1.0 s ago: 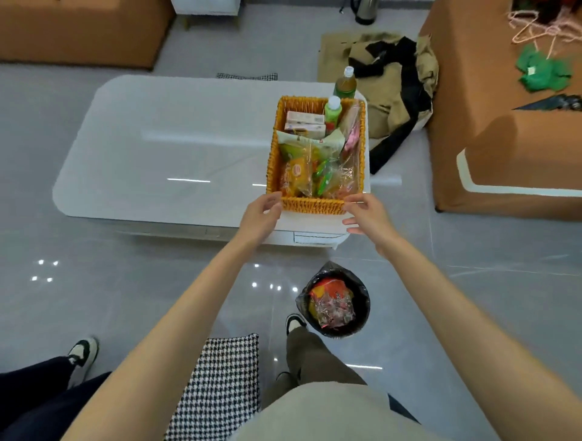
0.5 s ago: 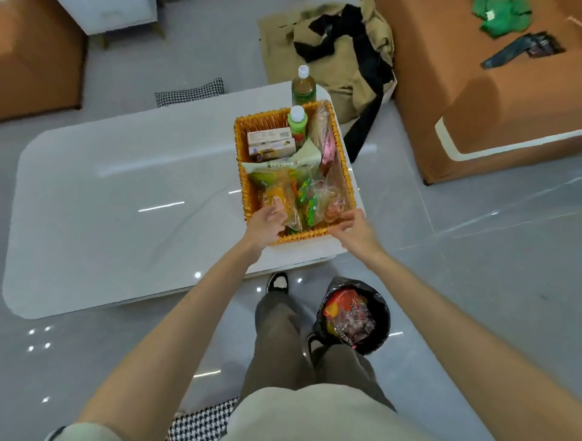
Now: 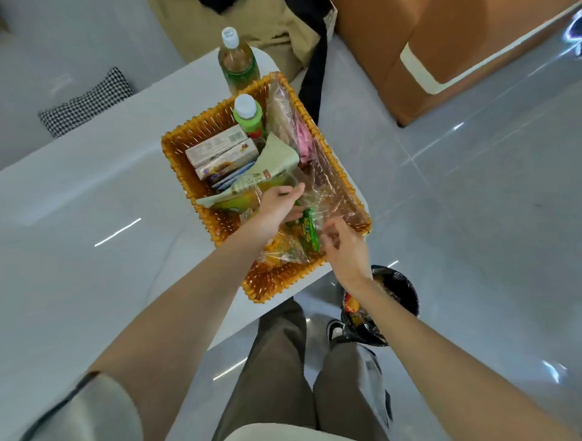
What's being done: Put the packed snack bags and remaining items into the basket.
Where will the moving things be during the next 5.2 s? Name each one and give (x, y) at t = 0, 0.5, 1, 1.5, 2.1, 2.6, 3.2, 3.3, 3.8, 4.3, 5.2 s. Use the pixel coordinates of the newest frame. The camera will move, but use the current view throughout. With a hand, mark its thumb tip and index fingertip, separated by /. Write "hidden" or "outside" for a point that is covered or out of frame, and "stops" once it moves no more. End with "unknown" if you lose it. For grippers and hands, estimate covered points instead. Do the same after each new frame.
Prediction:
clear bag of green snack packets: (308, 224) (310, 227) (304, 221) (302, 216) (304, 213) (309, 214) (311, 221) (306, 219) (300, 218) (300, 214) (301, 212)
left hand: (303, 186)/(296, 190) (313, 181)/(311, 171) (310, 195)/(311, 194) (299, 181)/(301, 179) (297, 215)/(292, 204) (312, 208)/(325, 212) (306, 191)/(307, 192) (305, 187)/(305, 188) (293, 188)/(286, 189) (292, 159)/(286, 160) (285, 165)/(288, 170)
right hand: (325, 235)/(322, 229) (337, 246)/(329, 244) (324, 229)/(325, 233) (313, 213)/(316, 209) (328, 227)/(329, 223) (329, 240)/(329, 243) (309, 241)/(326, 209) (316, 229)/(321, 206) (323, 244)/(329, 207) (325, 240)/(323, 214) (325, 228)/(327, 228)

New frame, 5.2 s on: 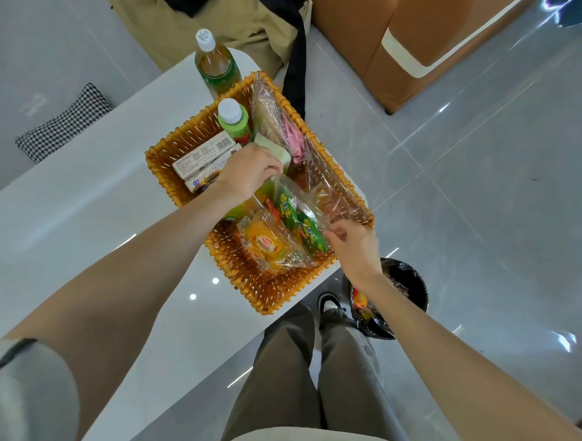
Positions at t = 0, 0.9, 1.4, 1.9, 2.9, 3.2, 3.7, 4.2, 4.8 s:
clear bag of green snack packets: (299, 216) (303, 226) (299, 224) (300, 222) (294, 228) (295, 228) (292, 217) (301, 224) (301, 224)
pale green snack pouch: (263, 173) (263, 173) (263, 173) (263, 173) (263, 173) (263, 173) (263, 173) (228, 196) (223, 194)
left hand: (276, 170)/(280, 173) (302, 207)/(308, 206) (284, 189)/(287, 189) (262, 253)/(291, 223) (272, 251)/(263, 258) (265, 253)/(255, 219) (294, 246)/(266, 203) (258, 203)/(237, 170) (228, 198)/(235, 187)
right hand: (327, 231)/(330, 229) (314, 219)/(315, 230) (337, 250)/(315, 225) (312, 225)/(311, 198) (327, 200)/(329, 192) (321, 193)/(322, 188) (291, 208)/(300, 180) (279, 166)/(277, 137) (269, 180)/(259, 175)

